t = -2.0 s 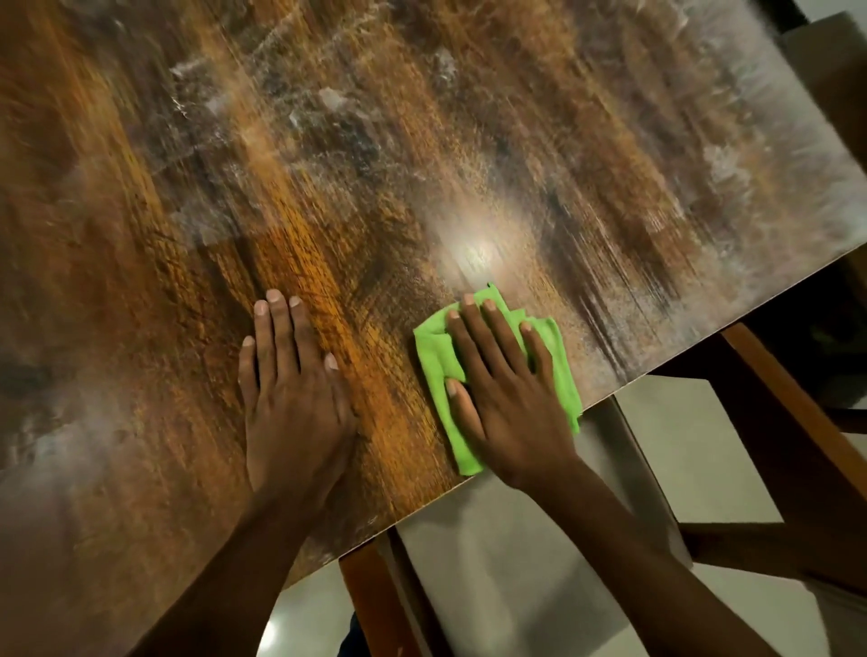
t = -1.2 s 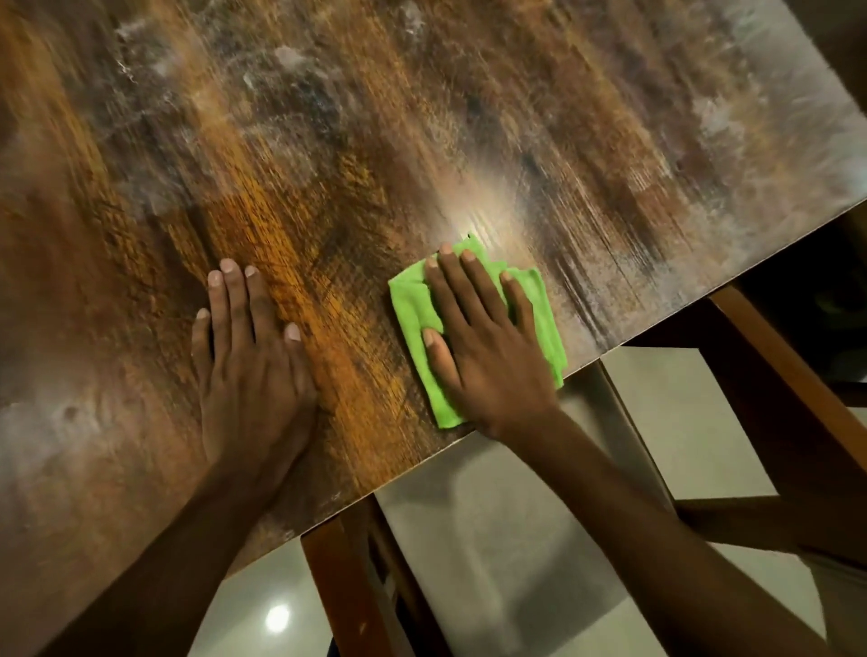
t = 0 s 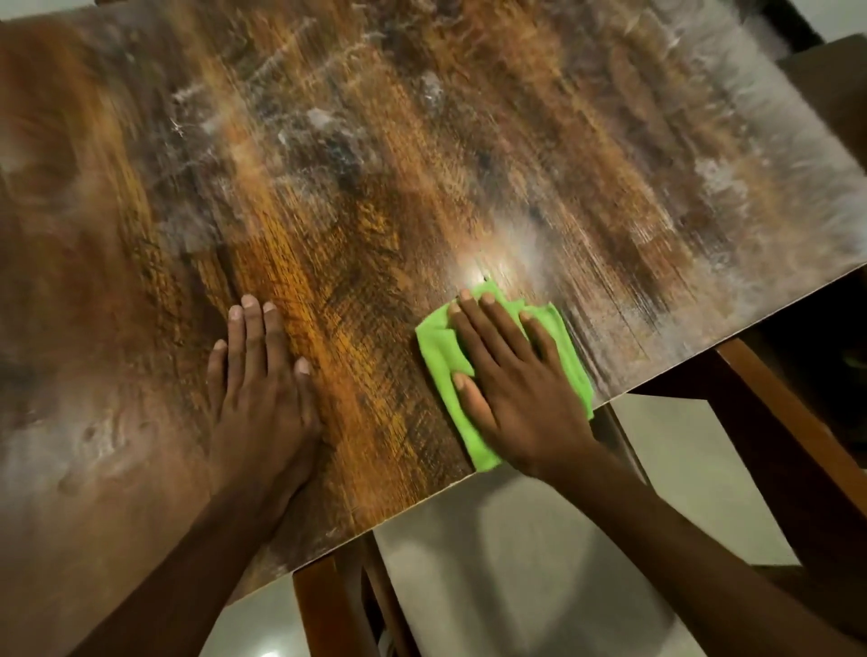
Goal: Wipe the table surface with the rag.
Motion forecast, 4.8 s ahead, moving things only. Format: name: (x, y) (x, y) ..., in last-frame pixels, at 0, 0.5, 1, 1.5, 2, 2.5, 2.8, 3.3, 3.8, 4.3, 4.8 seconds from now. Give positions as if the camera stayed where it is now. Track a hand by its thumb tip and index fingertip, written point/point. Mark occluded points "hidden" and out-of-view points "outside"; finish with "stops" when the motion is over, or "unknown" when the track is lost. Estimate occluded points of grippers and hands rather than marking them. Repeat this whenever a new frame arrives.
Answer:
green cleaning rag: (503, 374) (447, 210) (504, 390) (489, 247) (531, 297) (523, 312) stops
left hand: (297, 363)/(261, 308) (298, 359)/(261, 307) (299, 362)/(264, 308) (295, 365)/(262, 310) (288, 364)/(265, 312) outside outside unknown
right hand: (456, 371)/(462, 307) (406, 202)/(418, 160) (468, 387)/(468, 323) (452, 245)/(460, 198) (463, 345)/(478, 284) outside unknown

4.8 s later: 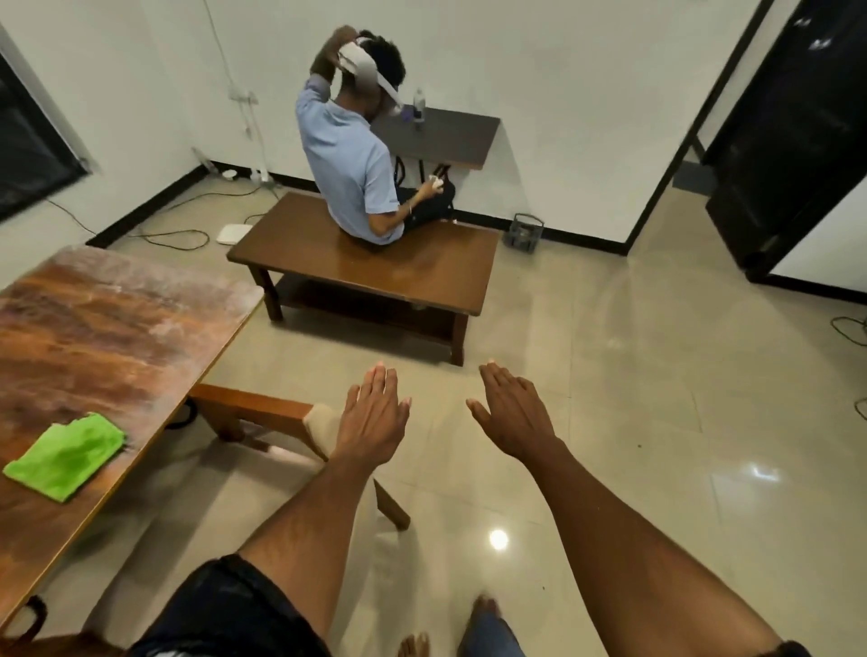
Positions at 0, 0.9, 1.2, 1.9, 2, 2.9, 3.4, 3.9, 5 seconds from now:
green cleaning rag: (66, 456) (66, 456) (66, 456) (66, 456) (66, 456) (66, 456) (68, 462) (40, 447) (122, 451)
left hand: (405, 395)/(390, 367) (374, 283)/(351, 278) (334, 258)/(311, 256) (225, 282)/(194, 295) (222, 291)/(191, 307) (123, 395)/(126, 420) outside outside outside
right hand: (472, 396)/(487, 362) (421, 273)/(417, 255) (370, 246)/(364, 229) (239, 254)/(214, 244) (231, 259)/(206, 253) (93, 346)/(112, 356) (47, 489)/(22, 479) (16, 477)/outside (111, 478)/(78, 461)

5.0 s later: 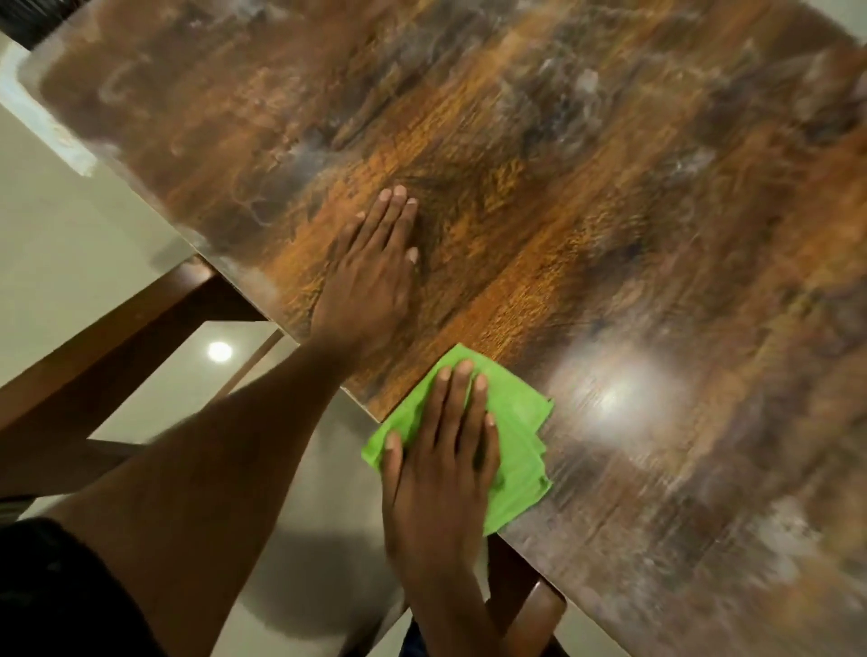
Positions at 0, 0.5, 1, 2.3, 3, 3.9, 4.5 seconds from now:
green cleaning rag: (461, 436) (430, 401) (612, 390) (652, 382) (700, 488) (740, 525) (614, 524)
left hand: (409, 249)/(403, 196) (405, 248)/(407, 199) (409, 251)/(404, 200) (551, 334)/(573, 286) (552, 337)/(571, 288) (559, 341)/(578, 292) (565, 344)/(577, 298)
right hand: (399, 431)/(455, 379) (371, 392)/(426, 338) (576, 360)/(638, 329) (617, 354)/(682, 326) (654, 456)/(720, 416) (683, 504)/(760, 462) (559, 518)/(627, 469)

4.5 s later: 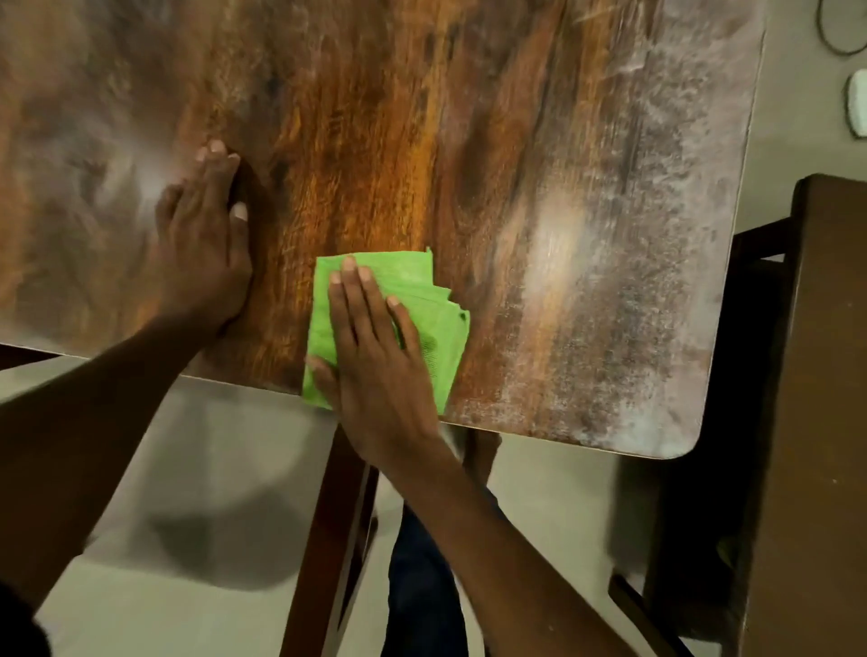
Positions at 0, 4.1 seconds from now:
green cleaning rag: (385, 332) (691, 193)
left hand: (237, 202)/(229, 155) (569, 272)/(564, 210)
right hand: (319, 353)/(350, 279) (637, 195)/(680, 134)

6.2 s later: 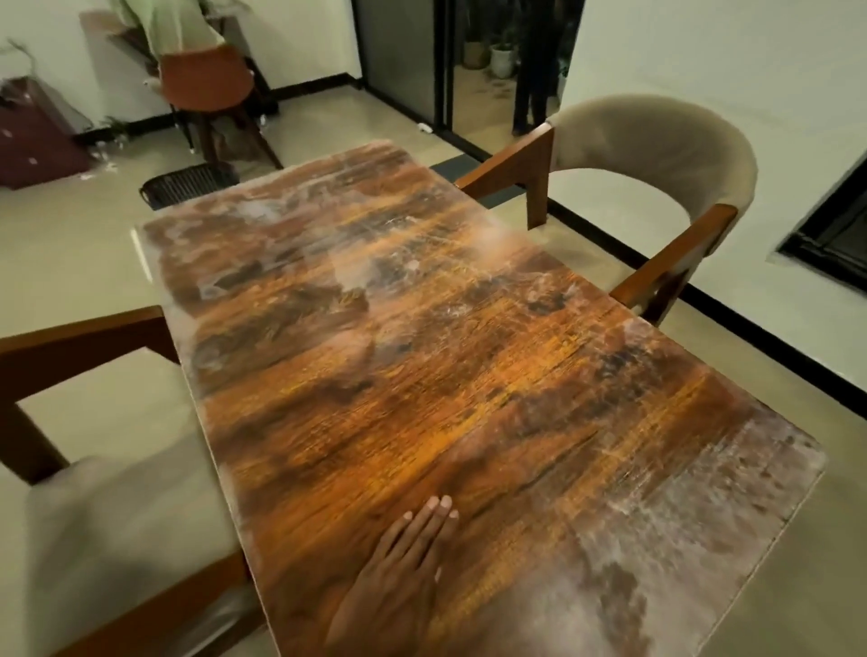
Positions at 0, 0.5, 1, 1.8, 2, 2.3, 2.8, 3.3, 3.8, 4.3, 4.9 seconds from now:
green cleaning rag: hidden hidden outside (556, 652) (510, 573) (595, 621) (537, 500) outside (588, 511) (670, 567) (596, 468)

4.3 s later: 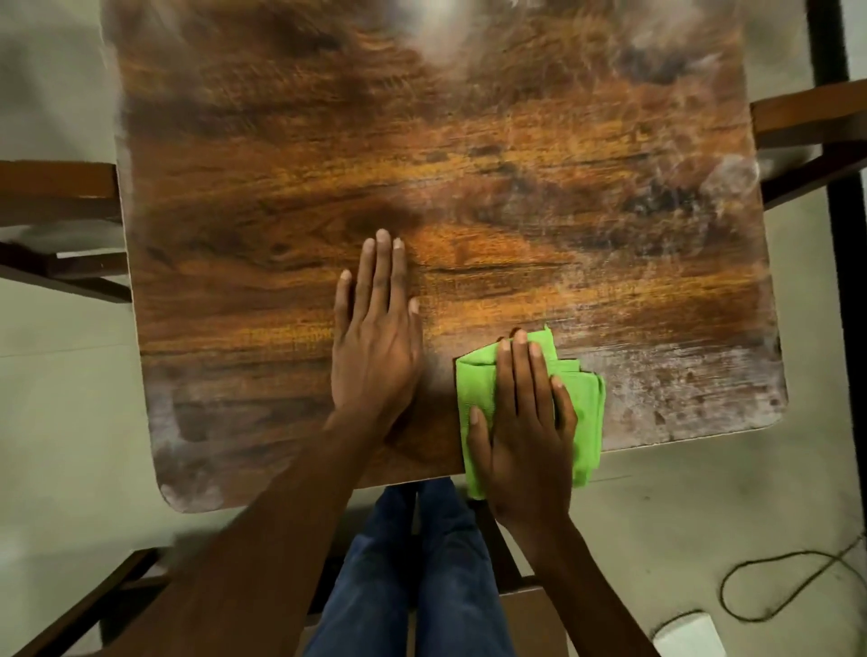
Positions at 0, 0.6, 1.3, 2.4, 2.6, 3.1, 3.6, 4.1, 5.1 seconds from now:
green cleaning rag: (528, 413) (532, 299) (540, 227) (585, 397) (599, 277) (620, 408) (651, 232) (674, 317) (738, 316)
left hand: (408, 301)/(387, 244) (402, 301)/(379, 244) (401, 304)/(379, 245) (410, 298)/(384, 241) (415, 298)/(392, 241) (414, 297)/(397, 242) (568, 286)/(554, 226) (563, 256)/(556, 200) (564, 256)/(558, 199)
right hand: (480, 408)/(513, 350) (487, 285)/(524, 229) (500, 208)/(533, 154) (538, 388)/(573, 331) (561, 266)/(596, 209) (575, 413)/(604, 354) (616, 222)/(645, 167) (629, 308)/(664, 247) (690, 304)/(726, 244)

